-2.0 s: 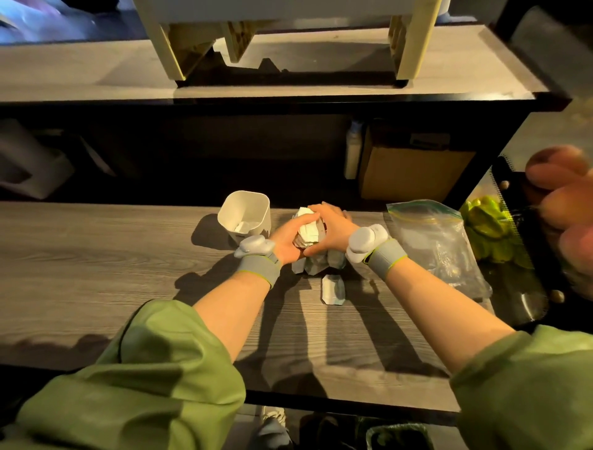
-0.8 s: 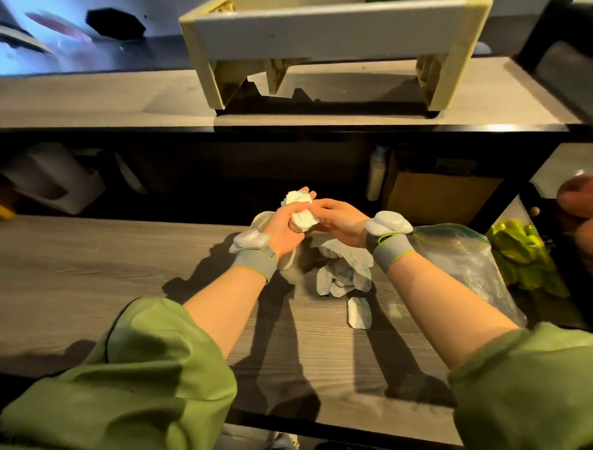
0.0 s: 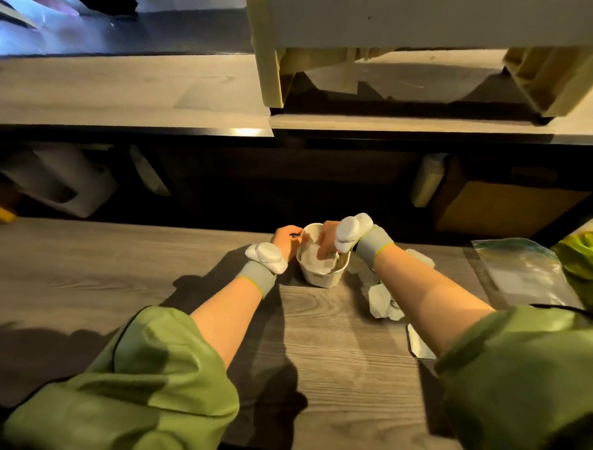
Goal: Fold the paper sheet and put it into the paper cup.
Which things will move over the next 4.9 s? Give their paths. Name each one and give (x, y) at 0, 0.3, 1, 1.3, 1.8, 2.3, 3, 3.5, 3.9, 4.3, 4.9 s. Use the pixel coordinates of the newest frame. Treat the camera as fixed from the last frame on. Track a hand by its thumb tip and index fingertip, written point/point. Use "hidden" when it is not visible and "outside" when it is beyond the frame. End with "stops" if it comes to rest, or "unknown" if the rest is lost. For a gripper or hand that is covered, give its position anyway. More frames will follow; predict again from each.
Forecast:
stack of white paper sheets: (385, 301) (385, 301) (385, 301) (385, 301) (385, 301) (404, 288) (405, 281) (377, 307) (374, 304) (386, 298) (372, 292)
left hand: (305, 237)/(307, 236) (303, 237)/(304, 235) (317, 218)/(316, 211) (377, 240)/(386, 237) (377, 293)/(360, 284) (378, 290)/(384, 292) (408, 266)/(414, 267) (387, 300)/(390, 301) (387, 292)/(386, 295) (387, 270)/(405, 293) (375, 288)/(382, 292)
right hand: (318, 256)/(320, 246) (318, 263)/(317, 253) (341, 235)/(338, 231) (409, 257)/(400, 256) (422, 297)/(433, 278) (428, 291)/(427, 287) (419, 280)/(411, 263) (419, 337)/(416, 305) (410, 307)/(407, 308) (401, 286)/(393, 277) (400, 285)/(420, 275)

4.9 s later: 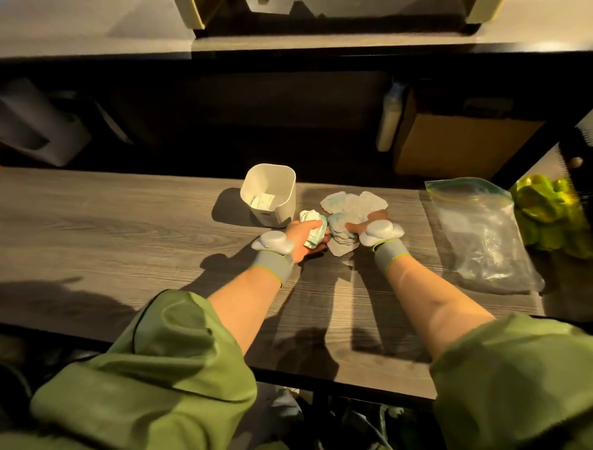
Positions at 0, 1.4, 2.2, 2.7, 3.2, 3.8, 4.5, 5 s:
stack of white paper sheets: (313, 228) (306, 202) (250, 158) (261, 177) (264, 194) (273, 191) stops
left hand: (319, 225)/(323, 228) (316, 193)/(322, 195) (259, 151)/(271, 145) (250, 181)/(255, 181) (248, 188)/(255, 182) (275, 145)/(283, 153) (334, 197)/(323, 191) (338, 203)/(330, 207)
right hand: (347, 224)/(372, 217) (294, 227)/(297, 172) (254, 160)/(255, 164) (268, 171)/(276, 165) (269, 182)/(274, 180) (327, 160)/(326, 150) (367, 208)/(383, 193) (369, 204)/(374, 205)

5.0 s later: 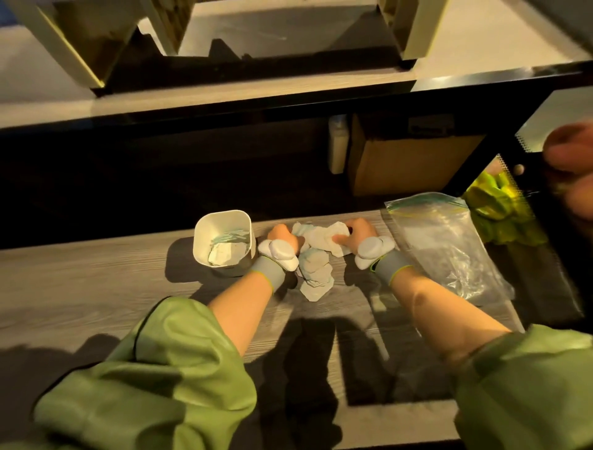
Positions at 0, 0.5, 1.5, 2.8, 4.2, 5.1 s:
stack of white paper sheets: (322, 236) (297, 230) (319, 231) (313, 256) (316, 269) (314, 265)
left hand: (302, 239)/(294, 243) (290, 233)/(294, 235) (309, 209)/(318, 206) (314, 242)/(321, 235) (307, 237)/(320, 250) (316, 255)/(322, 251)
right hand: (334, 236)/(339, 233) (342, 219)/(341, 216) (317, 209)/(322, 208) (311, 272)/(295, 214) (326, 251)/(316, 243) (321, 277)/(319, 222)

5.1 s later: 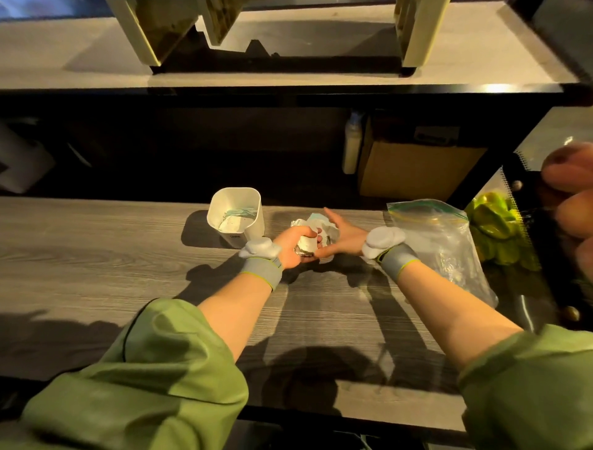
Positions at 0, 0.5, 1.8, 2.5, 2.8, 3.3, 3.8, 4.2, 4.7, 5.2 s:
stack of white paper sheets: (307, 239) (301, 237) (285, 224) (225, 189) (218, 190) (227, 222) stops
left hand: (313, 237)/(319, 234) (309, 237)/(312, 234) (297, 222)/(296, 214) (235, 180)/(244, 165) (209, 178)/(214, 175) (212, 210)/(217, 206) (214, 194)/(216, 187) (281, 189)/(290, 188) (307, 234)/(295, 233) (297, 215)/(297, 216)
right hand: (314, 257)/(322, 211) (329, 244)/(345, 235) (281, 245)/(276, 197) (230, 191)/(231, 194) (223, 192)/(234, 199) (232, 222)/(240, 211) (233, 194)/(241, 192) (312, 201)/(313, 202) (323, 222)/(335, 204) (329, 215)/(327, 220)

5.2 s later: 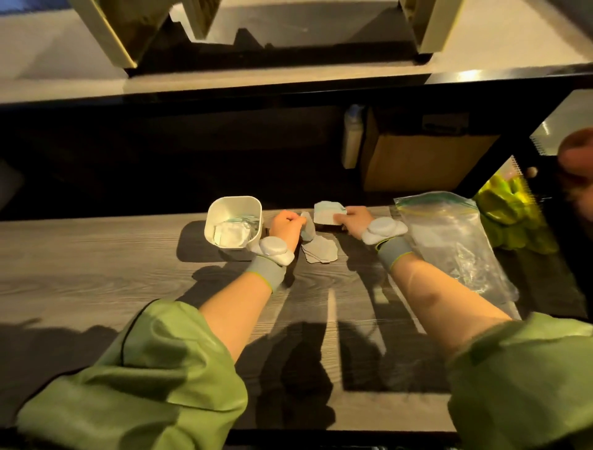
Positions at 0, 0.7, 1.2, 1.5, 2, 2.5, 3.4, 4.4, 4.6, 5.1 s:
stack of white paper sheets: (321, 223) (301, 227) (282, 253) (282, 253) (307, 227) (296, 221) (306, 227) (270, 218) (235, 200) (227, 195)
left hand: (302, 219)/(303, 222) (303, 221)/(309, 218) (289, 248)/(293, 251) (290, 246)/(294, 250) (303, 219)/(312, 224) (310, 210)/(315, 214) (320, 219)/(325, 215) (283, 202)/(293, 199) (242, 185)/(252, 175) (202, 182)/(213, 183)
right hand: (335, 217)/(333, 220) (311, 226)/(315, 233) (313, 259)/(322, 243) (320, 246)/(321, 246) (315, 225)/(315, 220) (307, 224)/(314, 224) (303, 259)/(292, 195) (269, 248)/(267, 182) (252, 200)/(258, 182) (232, 190)/(238, 186)

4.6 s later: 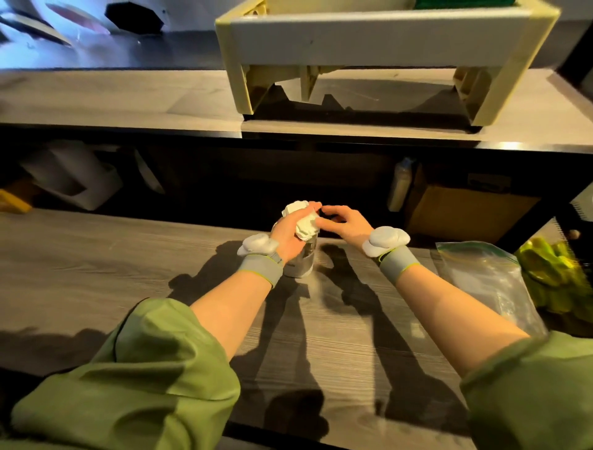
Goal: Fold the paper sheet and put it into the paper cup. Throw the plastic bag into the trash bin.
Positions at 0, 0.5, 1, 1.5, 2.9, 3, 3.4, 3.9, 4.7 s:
clear plastic zip bag: (487, 283) (487, 283) (487, 283) (487, 283) (484, 297) (493, 296) (512, 314) outside outside
stack of white paper sheets: (302, 220) (292, 216) (288, 236) (295, 238) (295, 238) (295, 238) (295, 238) (295, 238) hidden
left hand: (310, 209)/(318, 202) (275, 203)/(281, 206) (291, 252)/(272, 236) (288, 226)/(287, 228) (512, 305)/(465, 260) (504, 306)/(491, 272) (498, 296)/(513, 308) outside outside
right hand: (316, 222)/(321, 209) (297, 213)/(300, 211) (295, 232)/(300, 228) (310, 217)/(312, 209) (507, 296)/(499, 284) (512, 294)/(506, 284) (519, 301)/(529, 292) outside outside

